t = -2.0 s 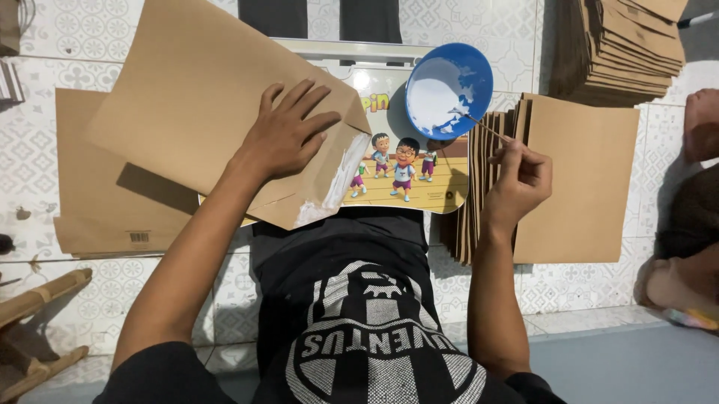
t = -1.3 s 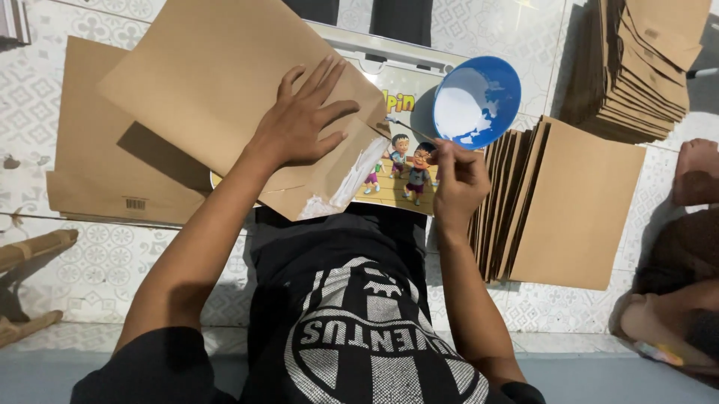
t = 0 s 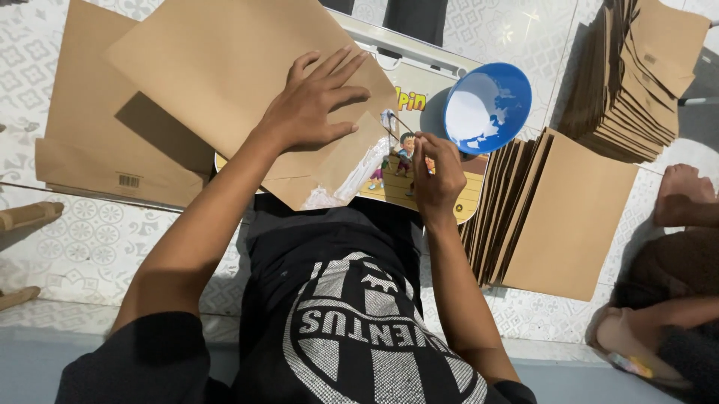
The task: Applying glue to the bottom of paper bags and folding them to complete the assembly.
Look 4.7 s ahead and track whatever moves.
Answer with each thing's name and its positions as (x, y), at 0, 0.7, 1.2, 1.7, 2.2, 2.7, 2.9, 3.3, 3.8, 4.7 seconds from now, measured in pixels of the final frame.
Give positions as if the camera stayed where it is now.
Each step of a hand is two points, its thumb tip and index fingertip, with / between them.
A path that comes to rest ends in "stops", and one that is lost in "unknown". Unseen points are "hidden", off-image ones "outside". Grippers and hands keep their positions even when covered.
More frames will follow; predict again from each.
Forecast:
thin glue brush: (404, 126) (406, 122) (409, 121) (405, 135) (412, 121) (400, 147) (402, 144) (404, 149) (415, 117) (406, 153)
right hand: (417, 142)/(420, 147) (417, 135)/(421, 141) (421, 135)/(425, 136) (417, 152)/(421, 148) (423, 135)/(426, 136) (415, 178)/(418, 180) (417, 168)/(418, 169) (411, 169)/(414, 171) (419, 134)/(423, 134) (421, 181)/(424, 180)

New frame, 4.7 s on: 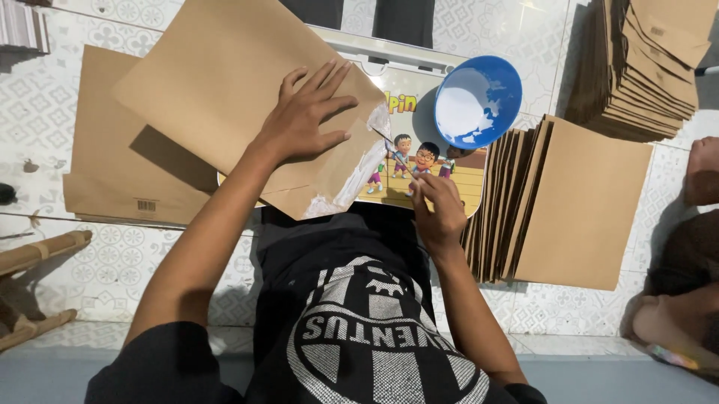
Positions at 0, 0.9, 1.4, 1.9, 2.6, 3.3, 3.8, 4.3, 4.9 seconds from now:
brown paper bag: (252, 99) (339, 62) (338, 58) (338, 58) (338, 49) (342, 52) stops
thin glue brush: (395, 156) (471, 134) stops
left hand: (345, 135)/(353, 104) (306, 162)/(316, 109) (265, 167)/(281, 109) (269, 161)/(285, 106) (311, 138)/(308, 111) (304, 125)/(302, 99) (296, 124)/(297, 96) (296, 123)/(299, 100) (302, 122)/(298, 104)
right hand: (414, 182)/(417, 181) (485, 159)/(499, 147) (397, 173)/(405, 133) (394, 168)/(395, 114) (358, 140)/(378, 82) (308, 107)/(315, 66) (300, 107)/(319, 63) (318, 117)/(335, 67) (371, 148)/(380, 127)

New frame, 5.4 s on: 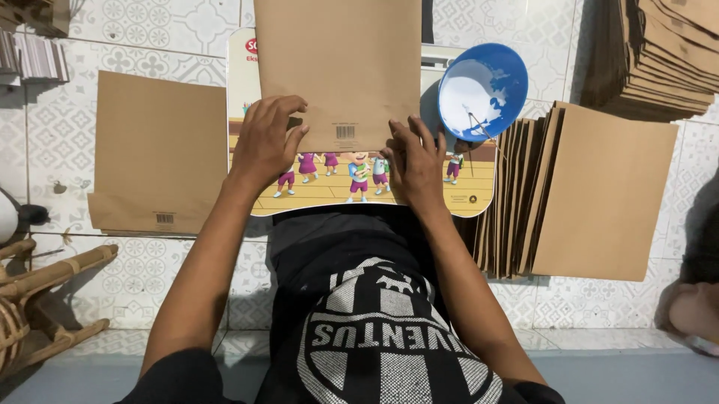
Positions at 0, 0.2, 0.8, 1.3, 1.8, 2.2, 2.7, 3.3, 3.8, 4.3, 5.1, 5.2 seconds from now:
left hand: (308, 126)/(302, 108) (308, 127)/(302, 108) (308, 128)/(303, 109) (302, 126)/(307, 108) (363, 93)/(356, 69) (329, 89)/(323, 76) (352, 105)/(325, 83) (333, 102)/(325, 87) (280, 97)/(284, 84) (330, 182)/(307, 135) (315, 177)/(291, 136) (315, 176)/(292, 136)
right hand: (384, 150)/(391, 127) (380, 150)/(400, 134) (384, 150)/(404, 133) (338, 103)/(360, 68) (361, 97)/(357, 70) (363, 95)/(362, 70) (349, 96)/(369, 77) (353, 98)/(365, 70) (366, 98)/(371, 73) (336, 151)/(335, 121) (383, 150)/(386, 126) (379, 149)/(385, 123)

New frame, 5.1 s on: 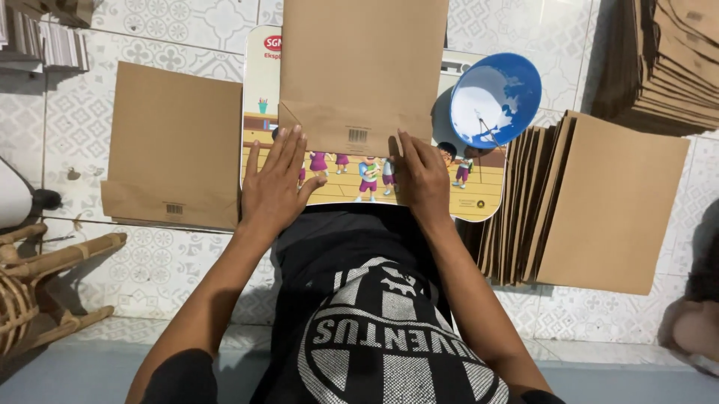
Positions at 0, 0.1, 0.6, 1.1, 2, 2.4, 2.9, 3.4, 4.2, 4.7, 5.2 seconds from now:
brown paper bag: (362, 63) (363, 62) (364, 60) (350, 63) (140, 184) (148, 199) (148, 171) (162, 173) (175, 110) stops
brown paper bag: (611, 204) (611, 204) (611, 204) (611, 204) (611, 204) (611, 204) (611, 204) (611, 204) (611, 204) (623, 163) (625, 159)
left hand: (326, 179)/(304, 137) (326, 178)/(305, 137) (331, 170)/(321, 168) (313, 181)/(344, 166) (137, 278)/(111, 274) (133, 275)/(96, 284) (130, 216)/(95, 199) (118, 222)/(89, 203) (160, 127)/(149, 129) (632, 94)/(631, 90) (616, 81)/(633, 53)
right hand: (395, 156)/(400, 132) (391, 154)/(400, 129) (387, 132)/(394, 116) outside (158, 109)/(158, 89) (158, 141)/(140, 109) (182, 284)/(154, 253) (209, 258)/(178, 238) (382, 341)/(368, 339) (714, 216)/outside (692, 228)/(716, 244)

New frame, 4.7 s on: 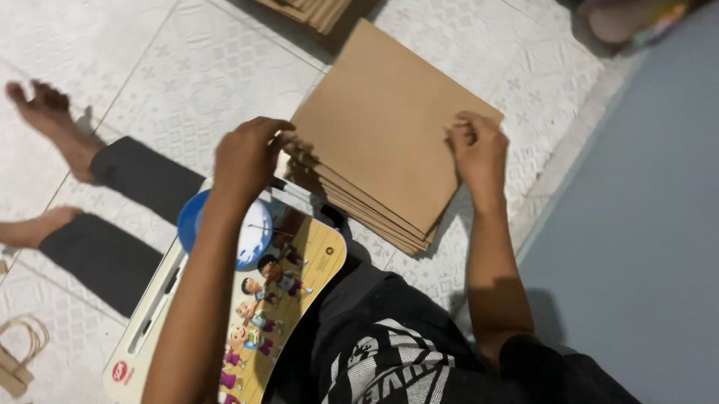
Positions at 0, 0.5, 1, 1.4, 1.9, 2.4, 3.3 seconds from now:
brown paper bag: (393, 121) (401, 109) (422, 73) (109, 245) (138, 223) (151, 215) (158, 214)
left hand: (288, 136)/(290, 129) (310, 100)/(301, 74) (249, 22)/outside outside/(8, 311) (56, 282)/(19, 269) (142, 316)/(130, 303) (189, 311)/(145, 277)
right hand: (447, 132)/(457, 118) (459, 138)/(491, 130) (460, 149)/(530, 137) (99, 378)/(116, 378) (238, 252)/(209, 242) (231, 241)/(227, 237) (245, 253)/(202, 222)

